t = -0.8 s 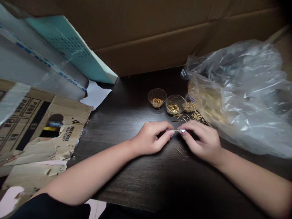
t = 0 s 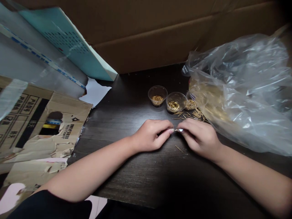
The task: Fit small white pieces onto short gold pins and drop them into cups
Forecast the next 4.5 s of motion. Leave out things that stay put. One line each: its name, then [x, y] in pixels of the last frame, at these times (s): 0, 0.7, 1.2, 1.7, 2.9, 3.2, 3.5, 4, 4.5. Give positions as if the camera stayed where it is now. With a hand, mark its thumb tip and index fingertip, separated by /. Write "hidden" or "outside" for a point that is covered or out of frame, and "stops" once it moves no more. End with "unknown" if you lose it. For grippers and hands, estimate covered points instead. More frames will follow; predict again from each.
small white piece: [180, 130] [189, 126] [183, 130] [185, 130] [182, 130] [181, 133] [181, 132] [181, 131] [182, 127]
right hand: [182, 131]/[176, 131] [186, 128]/[184, 127] [182, 131]/[179, 132] [182, 131]/[180, 131] [180, 132]/[178, 132] [181, 133]/[178, 133] [180, 132]/[179, 133] [181, 132]/[177, 132] [180, 129]/[177, 126]

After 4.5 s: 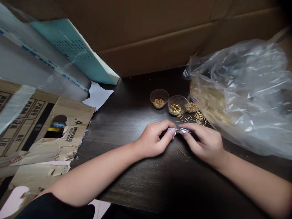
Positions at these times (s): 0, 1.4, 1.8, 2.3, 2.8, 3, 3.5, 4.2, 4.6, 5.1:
left hand: [175, 133]/[177, 133] [175, 130]/[177, 124] [173, 129]/[175, 128] [174, 130]/[176, 130] stops
right hand: [183, 132]/[179, 129] [184, 130]/[180, 129] [181, 132]/[177, 129] [182, 133]/[178, 131] [181, 132]/[177, 131] [182, 132]/[178, 131] [182, 133]/[178, 133] [182, 133]/[180, 134] stops

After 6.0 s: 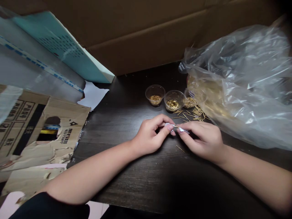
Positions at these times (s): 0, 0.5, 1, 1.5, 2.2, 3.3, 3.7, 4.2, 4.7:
small white piece: [169, 125] [169, 126] [169, 127] [173, 127] [169, 126] [165, 126] [166, 126] [163, 125] hidden
small white piece: [182, 130] [180, 130] [179, 131] [184, 129] [186, 127] [190, 127] [192, 127] [199, 128] hidden
short gold pin: [176, 127] [176, 127] [176, 128] [179, 128] [177, 126] [176, 125] [177, 126] [181, 124] outside
left hand: [174, 128]/[174, 128] [173, 129]/[173, 128] [173, 130]/[173, 130] [174, 130]/[178, 123] [170, 125]/[171, 126] [173, 128]/[172, 126] [174, 129]/[173, 125] [171, 125]/[170, 125] [169, 121]/[169, 114]
right hand: [179, 131]/[177, 133] [178, 132]/[177, 134] [178, 132]/[176, 134] [181, 130]/[179, 135] [181, 129]/[181, 132] [181, 129]/[177, 127] [182, 128]/[180, 130] [186, 127]/[186, 129] outside

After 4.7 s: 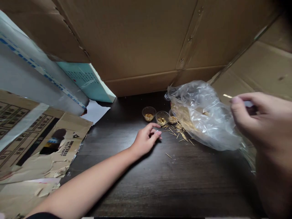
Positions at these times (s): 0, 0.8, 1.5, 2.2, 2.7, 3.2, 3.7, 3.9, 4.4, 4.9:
small white piece: [248, 104] hidden hidden hidden hidden hidden hidden hidden [170, 132] [168, 133]
left hand: [161, 132]/[160, 128] [162, 136]/[162, 138] [157, 132]/[161, 134] [162, 137]/[159, 143] [164, 136]/[159, 143] [165, 137]/[162, 143] [163, 137]/[163, 141] [163, 136]/[164, 140] stops
right hand: [235, 103]/[229, 104] [176, 115]/[177, 117] unknown

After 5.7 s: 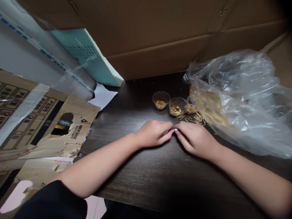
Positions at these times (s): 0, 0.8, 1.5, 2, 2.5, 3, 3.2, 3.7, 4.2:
small white piece: [176, 130] [176, 131] [181, 129] [179, 130] [177, 131] [181, 128] [188, 124] [195, 125] [189, 130]
short gold pin: hidden hidden hidden hidden hidden hidden hidden [187, 121] [183, 127]

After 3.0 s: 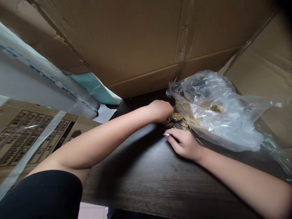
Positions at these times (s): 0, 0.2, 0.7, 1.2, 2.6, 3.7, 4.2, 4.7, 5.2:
small white piece: hidden hidden hidden [151, 136] [163, 135] [160, 134] stops
small white piece: [167, 134] [171, 131] [175, 131] [172, 136] [171, 134] [168, 134] [168, 136] stops
short gold pin: hidden hidden [169, 129] [168, 134] [167, 133] [164, 134] stops
left hand: [165, 117]/[165, 119] [166, 116]/[168, 117] [166, 128]/[164, 129] [161, 134]/[163, 135] [165, 134]/[163, 134] [162, 137]/[163, 136] stops
right hand: [168, 137]/[164, 136] [171, 133]/[167, 132] [173, 133]/[169, 130] [170, 137]/[167, 136] [169, 136]/[167, 135] [166, 137]/[164, 137] [167, 139]/[167, 142] [167, 139]/[167, 142] [168, 139]/[165, 139]

